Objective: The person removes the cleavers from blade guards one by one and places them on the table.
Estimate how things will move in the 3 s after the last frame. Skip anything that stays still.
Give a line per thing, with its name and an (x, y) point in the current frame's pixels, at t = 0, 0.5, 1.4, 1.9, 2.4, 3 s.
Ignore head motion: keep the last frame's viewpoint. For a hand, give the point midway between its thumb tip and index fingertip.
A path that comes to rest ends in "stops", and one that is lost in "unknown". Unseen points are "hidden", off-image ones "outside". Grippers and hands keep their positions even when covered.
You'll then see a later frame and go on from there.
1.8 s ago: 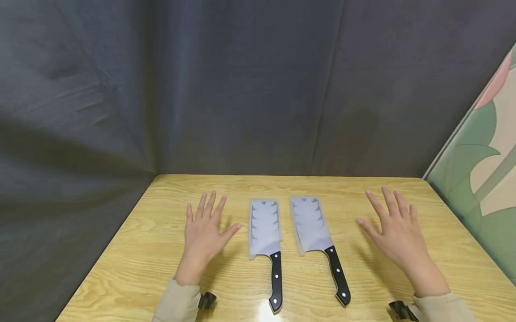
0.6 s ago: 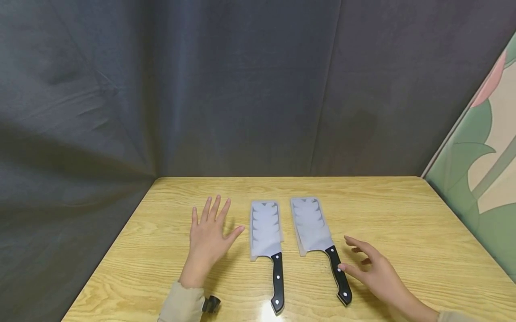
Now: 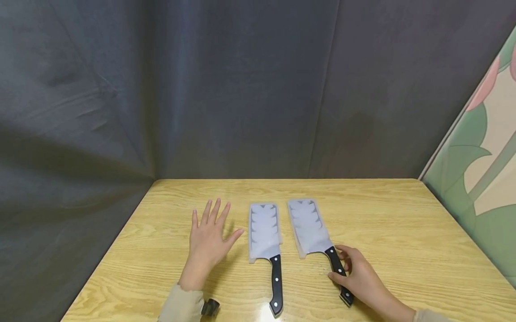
black-handled steel cleaver: (322, 244) (324, 240) (332, 221) (329, 211) (318, 211) hidden
translucent plastic blade guard: (307, 225) (305, 225) (303, 208) (295, 201) (281, 205) hidden
right hand: (338, 262) (346, 256) (354, 229) (354, 217) (343, 215) unknown

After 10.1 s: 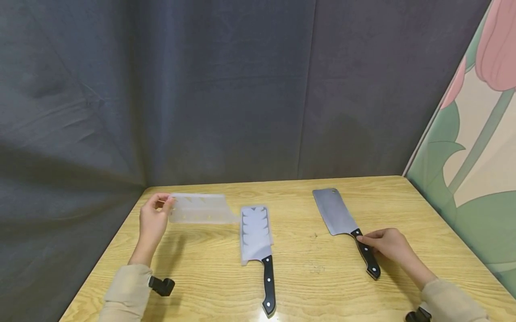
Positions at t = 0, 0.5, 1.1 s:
translucent plastic blade guard: (201, 209) (205, 216) (208, 218)
left hand: (179, 198) (190, 191) (213, 186)

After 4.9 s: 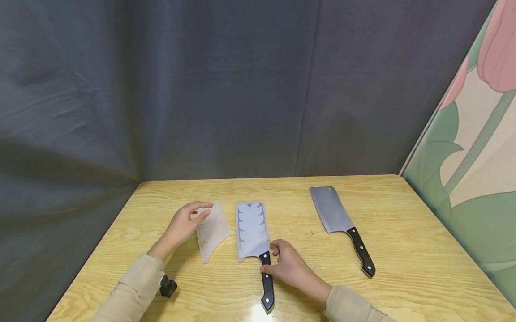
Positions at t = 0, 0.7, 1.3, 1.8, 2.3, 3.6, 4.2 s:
black-handled steel cleaver: (260, 249) (267, 243) (273, 240) (280, 237) (287, 226) (290, 212) (289, 212)
translucent plastic blade guard: (252, 227) (252, 226) (251, 228) (254, 229) (261, 216) (257, 211) (257, 212)
left hand: (217, 208) (215, 212) (215, 213) (218, 214) (221, 211) (238, 194) (238, 196)
right hand: (270, 258) (284, 255) (291, 250) (297, 242) (304, 232) (311, 214) (310, 215)

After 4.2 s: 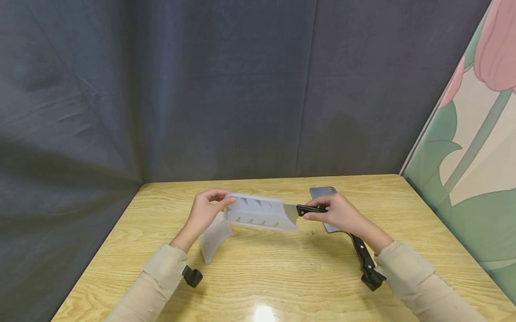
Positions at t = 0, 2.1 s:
black-handled steel cleaver: (289, 212) (319, 207)
right hand: (310, 215) (346, 207)

